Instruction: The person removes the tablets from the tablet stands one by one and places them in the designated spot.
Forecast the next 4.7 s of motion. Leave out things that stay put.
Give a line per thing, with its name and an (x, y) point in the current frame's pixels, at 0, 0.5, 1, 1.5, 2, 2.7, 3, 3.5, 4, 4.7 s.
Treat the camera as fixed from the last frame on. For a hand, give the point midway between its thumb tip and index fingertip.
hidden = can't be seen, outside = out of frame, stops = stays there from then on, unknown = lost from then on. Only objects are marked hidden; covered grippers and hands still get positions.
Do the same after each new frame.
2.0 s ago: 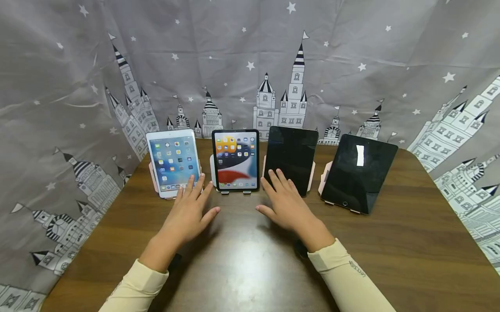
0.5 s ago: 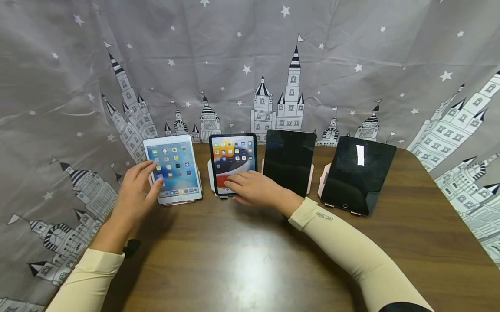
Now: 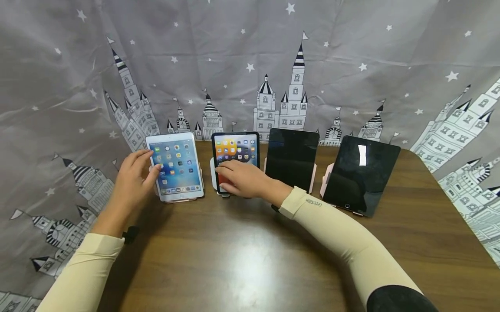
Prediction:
white tablet: (176, 166) (176, 166) (176, 166) (176, 166) (175, 166) (175, 166) (175, 167) (173, 168) (169, 169) (166, 184)
left hand: (154, 159) (149, 154) (147, 153) (147, 152) (146, 150) (146, 149) (144, 149) (140, 153) (135, 154) (133, 164)
right hand: (217, 179) (206, 170) (199, 164) (197, 156) (195, 154) (194, 151) (193, 150) (192, 150) (190, 151) (191, 163)

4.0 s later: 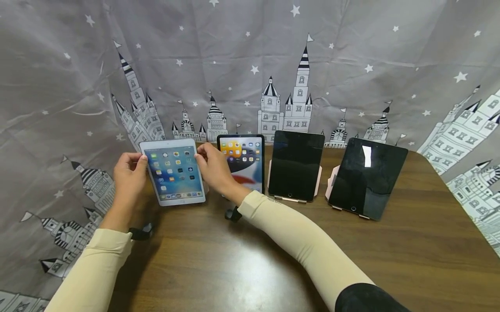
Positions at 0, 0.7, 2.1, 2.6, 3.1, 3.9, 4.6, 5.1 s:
white tablet: (174, 172) (172, 187) (177, 223) (175, 236) (176, 243) stops
left hand: (141, 156) (139, 166) (153, 197) (155, 211) (158, 218) (159, 222) stops
right hand: (195, 153) (196, 165) (203, 201) (202, 212) (204, 219) stops

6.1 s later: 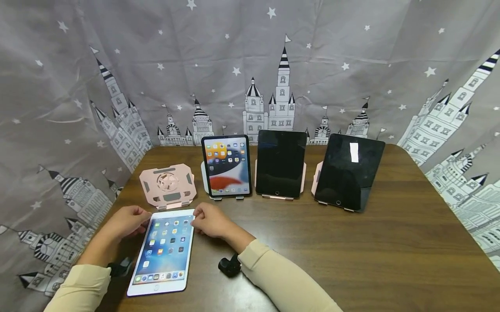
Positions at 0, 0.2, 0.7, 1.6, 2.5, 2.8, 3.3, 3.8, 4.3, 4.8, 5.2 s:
black tablet with lit screen: (227, 166) (227, 166) (227, 166) (226, 166) (226, 166) (226, 167) (226, 167) (226, 173) (222, 183) (221, 190) (220, 195)
left hand: (148, 218) (161, 202) (192, 168) (200, 149) (202, 150) (202, 150) (200, 153) (200, 156) (196, 165) (195, 171) (193, 175)
right hand: (193, 220) (203, 203) (243, 163) (250, 147) (248, 147) (249, 148) (248, 148) (250, 152) (245, 162) (245, 168) (243, 173)

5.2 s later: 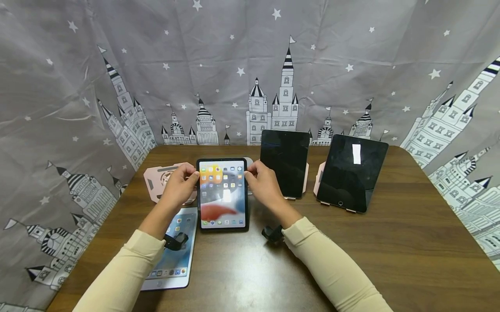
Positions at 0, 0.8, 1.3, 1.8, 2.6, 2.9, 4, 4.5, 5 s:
black tablet with lit screen: (223, 194) (217, 205) (216, 211) (218, 219) (219, 229) (217, 233) (215, 246) stops
left hand: (197, 174) (192, 184) (192, 190) (195, 196) (197, 205) (196, 210) (196, 223) (199, 224) (229, 205)
right hand: (247, 173) (241, 182) (240, 188) (243, 194) (245, 204) (243, 210) (244, 222) (245, 223) (261, 203)

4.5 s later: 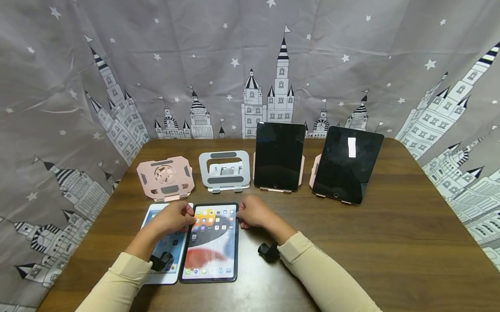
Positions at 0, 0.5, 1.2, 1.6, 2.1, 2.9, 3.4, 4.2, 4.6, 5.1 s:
black tablet with dark screen: (279, 156) (279, 156) (279, 156) (279, 156) (279, 156) (279, 157) (280, 156) (277, 168) (277, 175) (275, 187)
left hand: (194, 219) (224, 200) (249, 152) (254, 139) (256, 135) (257, 139) (257, 138) (254, 149) (251, 157) (249, 168)
right hand: (241, 217) (257, 197) (307, 155) (306, 143) (305, 139) (305, 141) (307, 140) (306, 149) (305, 156) (302, 166)

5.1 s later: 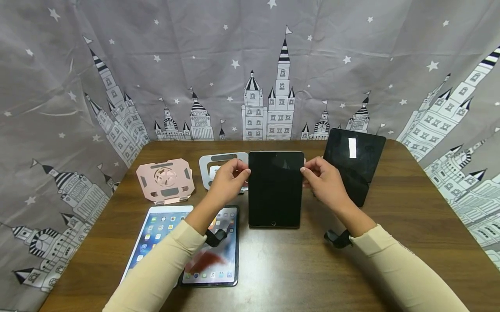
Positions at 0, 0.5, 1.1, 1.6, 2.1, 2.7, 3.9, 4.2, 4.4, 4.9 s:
black tablet with dark screen: (276, 190) (272, 197) (268, 204) (266, 210) (266, 218) (266, 230) (266, 241) stops
left hand: (250, 171) (247, 177) (243, 184) (241, 189) (240, 197) (240, 207) (239, 219) stops
right hand: (304, 169) (300, 176) (295, 183) (293, 187) (292, 195) (290, 205) (289, 216) stops

